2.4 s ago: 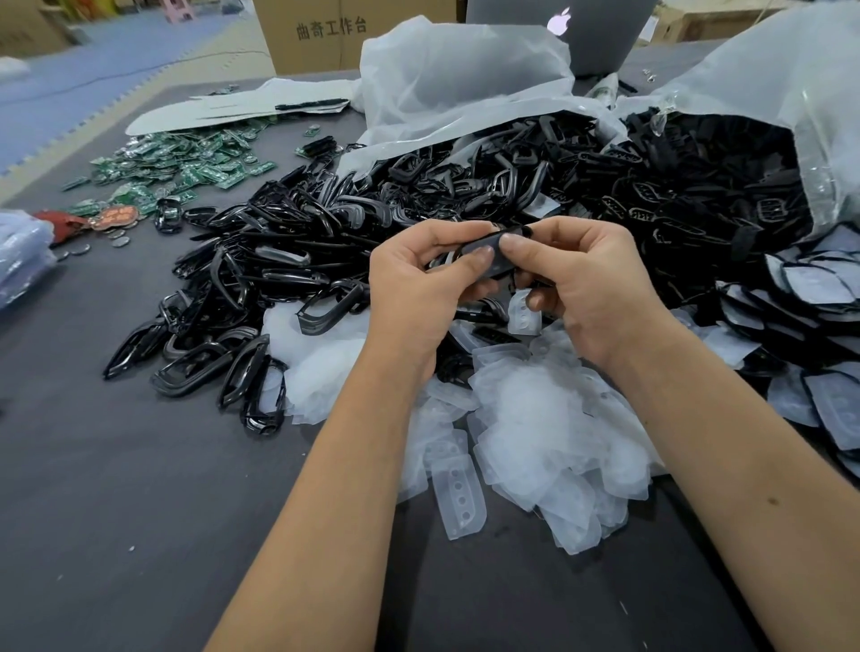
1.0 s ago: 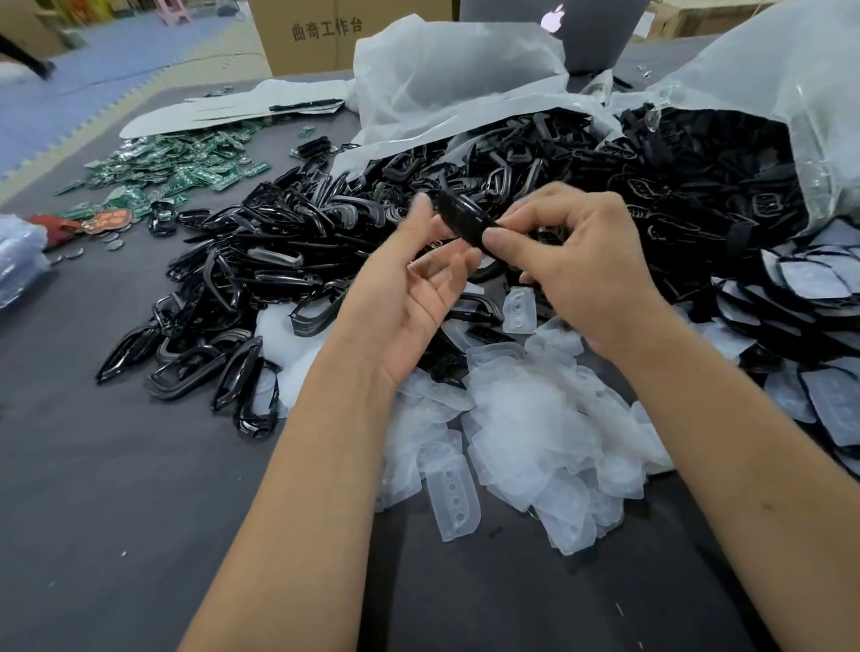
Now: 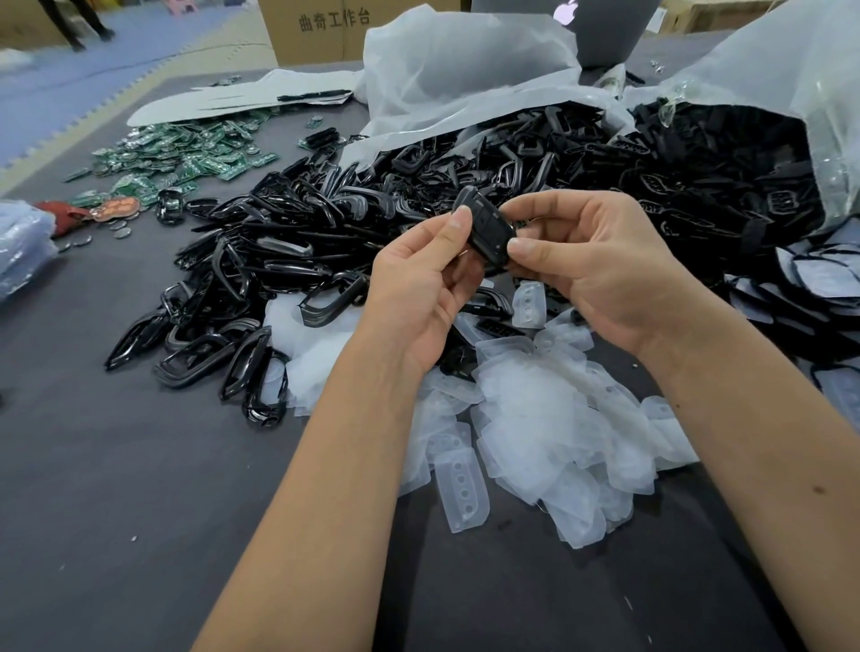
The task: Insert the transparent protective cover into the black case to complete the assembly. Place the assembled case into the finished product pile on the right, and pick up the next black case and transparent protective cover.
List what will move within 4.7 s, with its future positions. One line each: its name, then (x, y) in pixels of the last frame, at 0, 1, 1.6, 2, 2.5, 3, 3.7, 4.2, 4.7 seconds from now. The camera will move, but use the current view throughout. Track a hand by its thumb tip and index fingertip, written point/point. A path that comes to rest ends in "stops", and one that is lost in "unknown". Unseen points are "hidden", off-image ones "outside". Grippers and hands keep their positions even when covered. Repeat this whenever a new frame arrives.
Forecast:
black case with clear cover: (484, 229) (692, 248) hidden hidden hidden hidden hidden hidden hidden
black case frame: hidden hidden hidden hidden (488, 276) (459, 262) (504, 242) (502, 263) (514, 253)
black button insert: hidden hidden hidden hidden (529, 248) (506, 254) (518, 250) (502, 264) (514, 255)
left hand: (469, 220)/(478, 224) (675, 271)/(677, 265) outside/(852, 267) (576, 278)/(572, 295) (481, 279)/(484, 277) (439, 260)/(464, 238) (472, 268)/(487, 244) (472, 266)/(496, 251) (497, 265)/(501, 244)
right hand: (510, 255)/(504, 223) (745, 245)/(671, 233) outside/(859, 236) (638, 297)/(590, 282) (541, 258)/(539, 258) (510, 265)/(520, 262) (528, 238)/(536, 239) (509, 252)/(521, 249) (512, 252)/(533, 246)

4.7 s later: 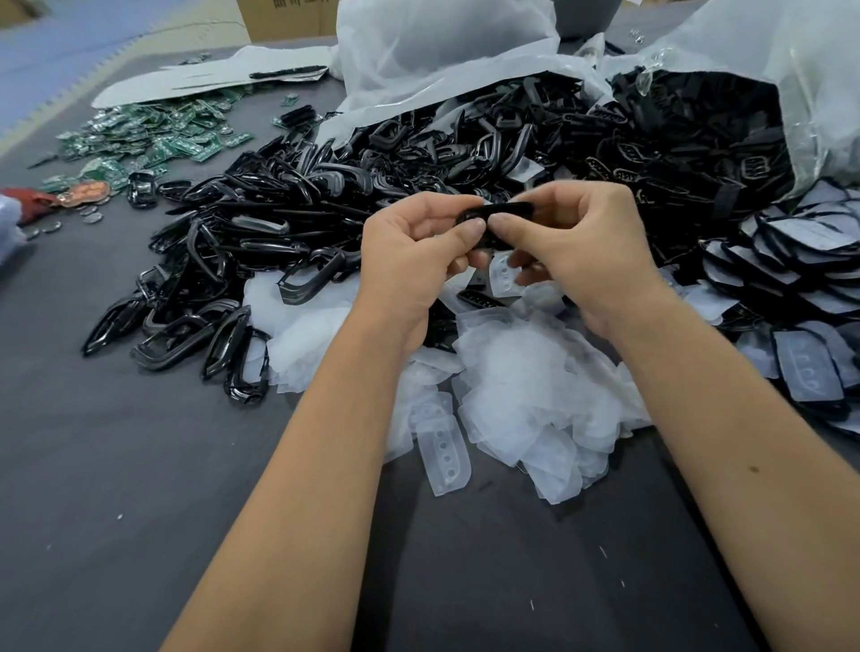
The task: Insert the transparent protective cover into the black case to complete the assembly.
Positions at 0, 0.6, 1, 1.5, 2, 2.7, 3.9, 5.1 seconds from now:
black case frame: (492, 223) (489, 231) (458, 229) (453, 223) (460, 229) (466, 231) (477, 234) (485, 233)
black button insert: (492, 226) (490, 234) (463, 230) (456, 226) (463, 231) hidden hidden hidden
transparent protective cover: hidden hidden (526, 301) (494, 234) (499, 233) (467, 223) (477, 232) (485, 233)
left hand: (475, 236)/(479, 215) (478, 247)/(481, 220) (451, 240)/(451, 214) (448, 238)/(454, 209) (456, 243)/(462, 215) (432, 213)/(474, 203) (467, 239)/(481, 210) (477, 239)/(487, 212)
right hand: (490, 222)/(511, 217) (502, 235)/(508, 230) (528, 313)/(529, 305) (498, 233)/(516, 219) (503, 233)/(490, 206) (485, 213)/(493, 213) (490, 217)/(514, 224) (502, 218)/(503, 222)

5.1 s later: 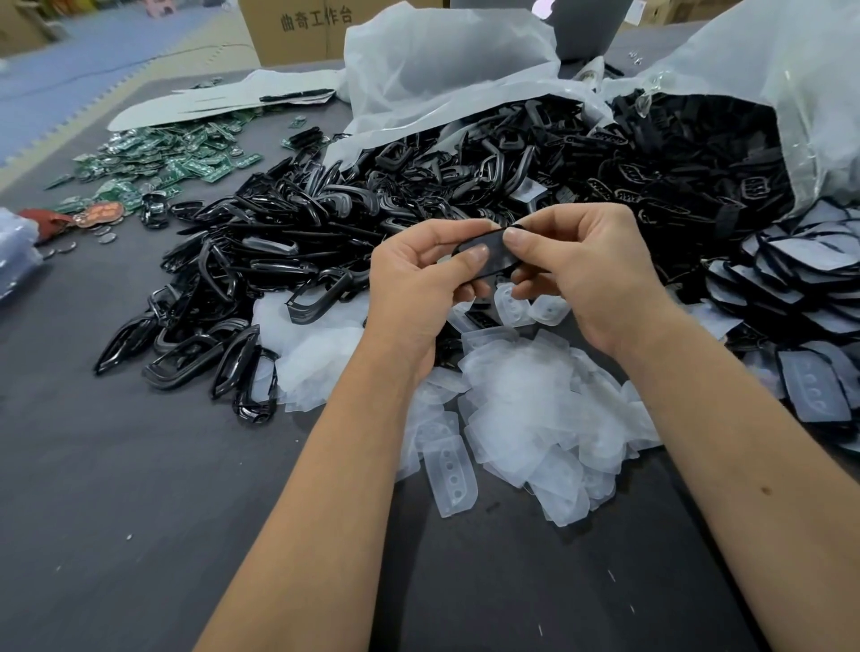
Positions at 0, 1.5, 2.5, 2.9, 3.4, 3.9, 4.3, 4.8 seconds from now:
black case frame: (489, 254) (488, 246) (479, 248) (480, 253) (464, 258) (476, 215) (464, 227) (470, 238)
black button insert: hidden hidden hidden hidden hidden (477, 217) (468, 231) (474, 240)
transparent protective cover: (489, 254) (488, 246) (480, 248) (481, 253) (468, 256) hidden hidden hidden
left hand: (481, 259)/(490, 234) (481, 248)/(490, 227) (474, 248)/(475, 228) (475, 266)/(481, 235) (451, 262)/(466, 240) (446, 215)/(465, 226) (448, 224)/(456, 232) (453, 233)/(458, 231)
right hand: (506, 239)/(506, 244) (493, 239)/(501, 235) (492, 238)/(497, 239) (505, 246)/(499, 246) (466, 275)/(468, 245) (482, 234)/(487, 237) (496, 238)/(482, 220) (496, 250)/(495, 229)

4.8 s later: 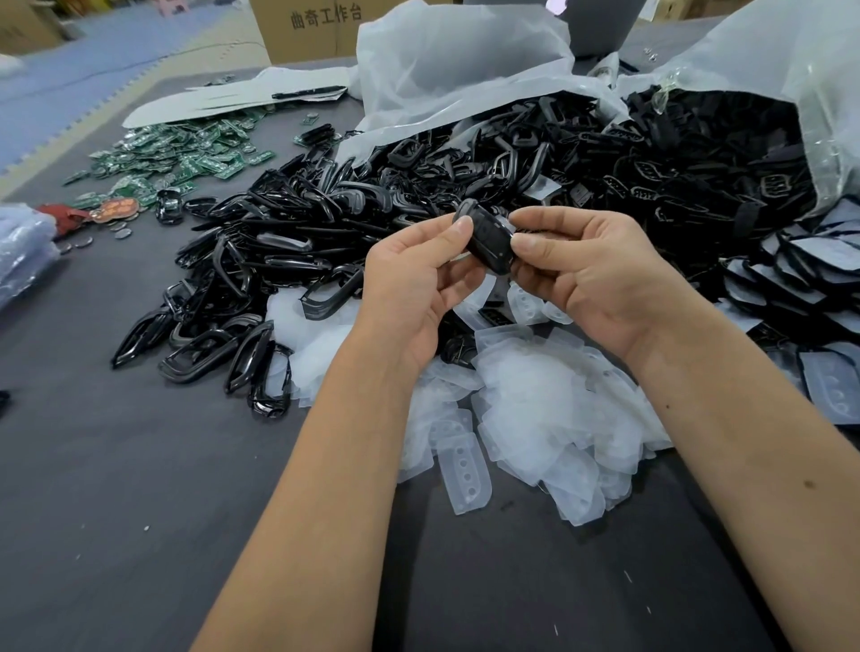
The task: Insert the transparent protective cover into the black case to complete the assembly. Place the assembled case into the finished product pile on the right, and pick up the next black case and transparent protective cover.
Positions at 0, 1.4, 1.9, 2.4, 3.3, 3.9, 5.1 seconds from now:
black case frame: (485, 235) (815, 273) (768, 306) stops
black case frame: hidden hidden hidden (536, 251) (451, 239) (465, 245) (481, 267)
black button insert: hidden hidden hidden hidden (504, 250) (486, 255) (484, 269)
left hand: (468, 230)/(473, 229) (756, 300)/(773, 296) (707, 279)/(738, 273) (518, 249)/(535, 242) (454, 257)/(438, 239) (444, 265)/(458, 241) (466, 271)/(468, 253)
right hand: (511, 248)/(511, 226) (807, 284)/(766, 247) (810, 247)/(752, 232) (614, 286)/(576, 272) (504, 276)/(502, 252) (501, 248)/(497, 253) (494, 277)/(514, 254)

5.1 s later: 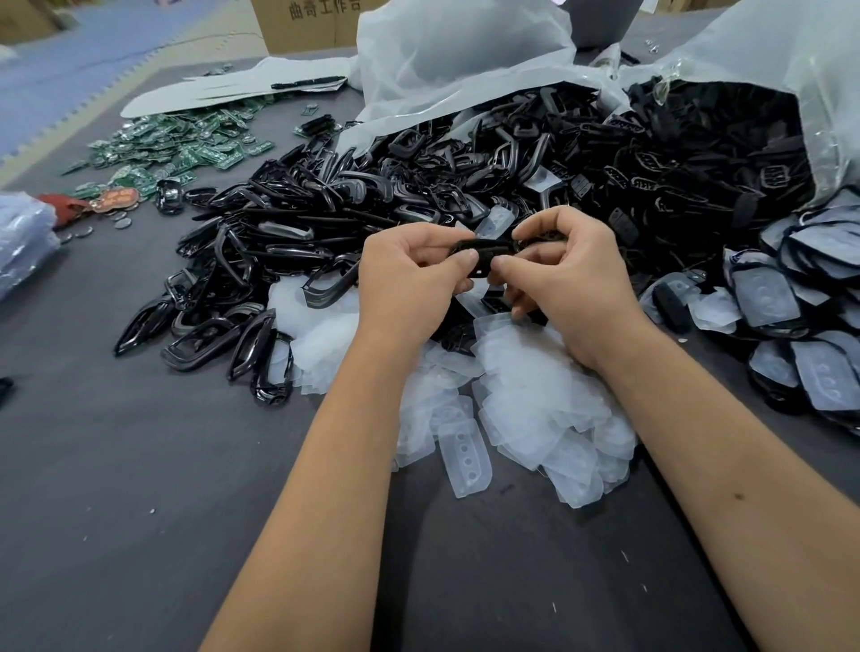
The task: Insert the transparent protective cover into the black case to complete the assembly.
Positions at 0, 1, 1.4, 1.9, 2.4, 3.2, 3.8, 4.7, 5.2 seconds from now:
black case frame: (482, 255) (490, 250) (486, 245) (451, 233) (448, 234) (479, 244) (477, 244) (496, 243) (501, 244)
black button insert: (485, 258) (491, 253) (489, 249) (459, 233) (456, 233) (486, 246) hidden hidden hidden
transparent protective cover: hidden hidden hidden (529, 289) (524, 259) (516, 204) (497, 240) stops
left hand: (467, 259)/(469, 242) (477, 255)/(485, 235) (482, 258)/(482, 238) (450, 246)/(453, 223) (445, 244)/(447, 224) (471, 252)/(476, 225) (459, 238)/(477, 226) (482, 248)/(494, 228) (493, 247)/(499, 229)
right hand: (495, 266)/(515, 244) (493, 259)/(499, 249) (501, 251)/(501, 244) (513, 272)/(533, 267) (514, 242)/(531, 228) (541, 205)/(539, 197) (510, 226)/(520, 207) (512, 222)/(533, 231) (520, 217)/(540, 234)

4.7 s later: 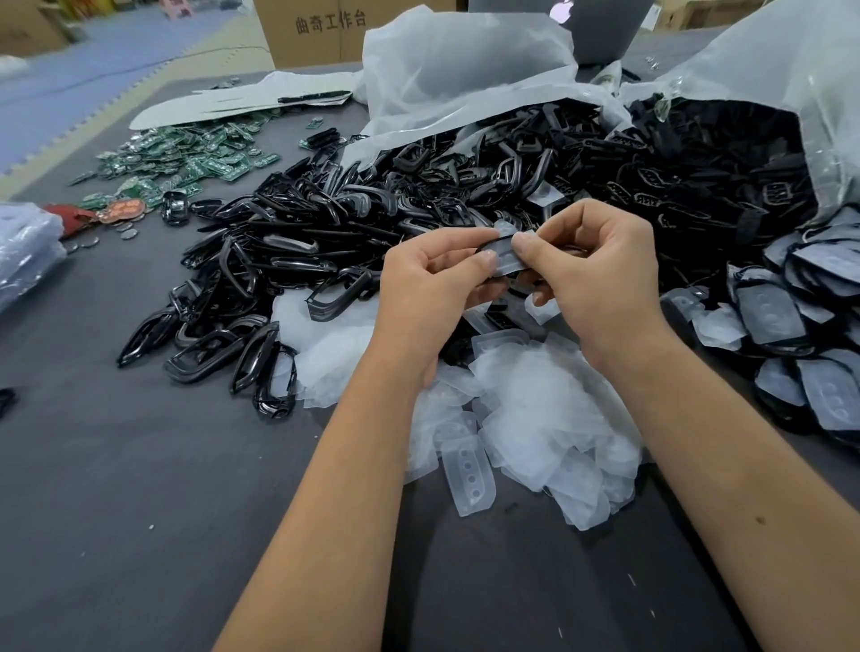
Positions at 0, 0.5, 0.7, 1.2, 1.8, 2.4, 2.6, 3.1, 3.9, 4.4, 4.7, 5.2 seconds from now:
black case frame: (500, 258) (504, 259) (506, 261) (504, 257) (501, 265) (496, 266) (497, 267) (485, 259) (486, 270) (478, 264) (480, 263) (457, 241)
transparent protective cover: (503, 257) (506, 258) (508, 259) (504, 255) (502, 265) (501, 267) (500, 267) (491, 259) (494, 267) (496, 257) (502, 255) (538, 236)
left hand: (485, 263)/(497, 243) (497, 262)/(502, 245) (497, 268)/(502, 249) (499, 265)/(493, 245) (492, 269)/(493, 252) (482, 267)/(488, 251) (483, 256)/(487, 250) (484, 260)/(473, 253) (477, 266)/(475, 267) (476, 258)/(469, 258) (478, 256)/(469, 257) (453, 244)/(447, 232)
right hand: (515, 237)/(537, 247) (523, 233)/(544, 250) (523, 233)/(538, 250) (509, 244)/(542, 245) (514, 257)/(513, 250) (521, 239)/(505, 267) (512, 245)/(502, 261) (550, 222)/(530, 248) (520, 255)/(523, 274) (523, 248)/(524, 261) (538, 241)/(534, 259) (547, 244)/(550, 250)

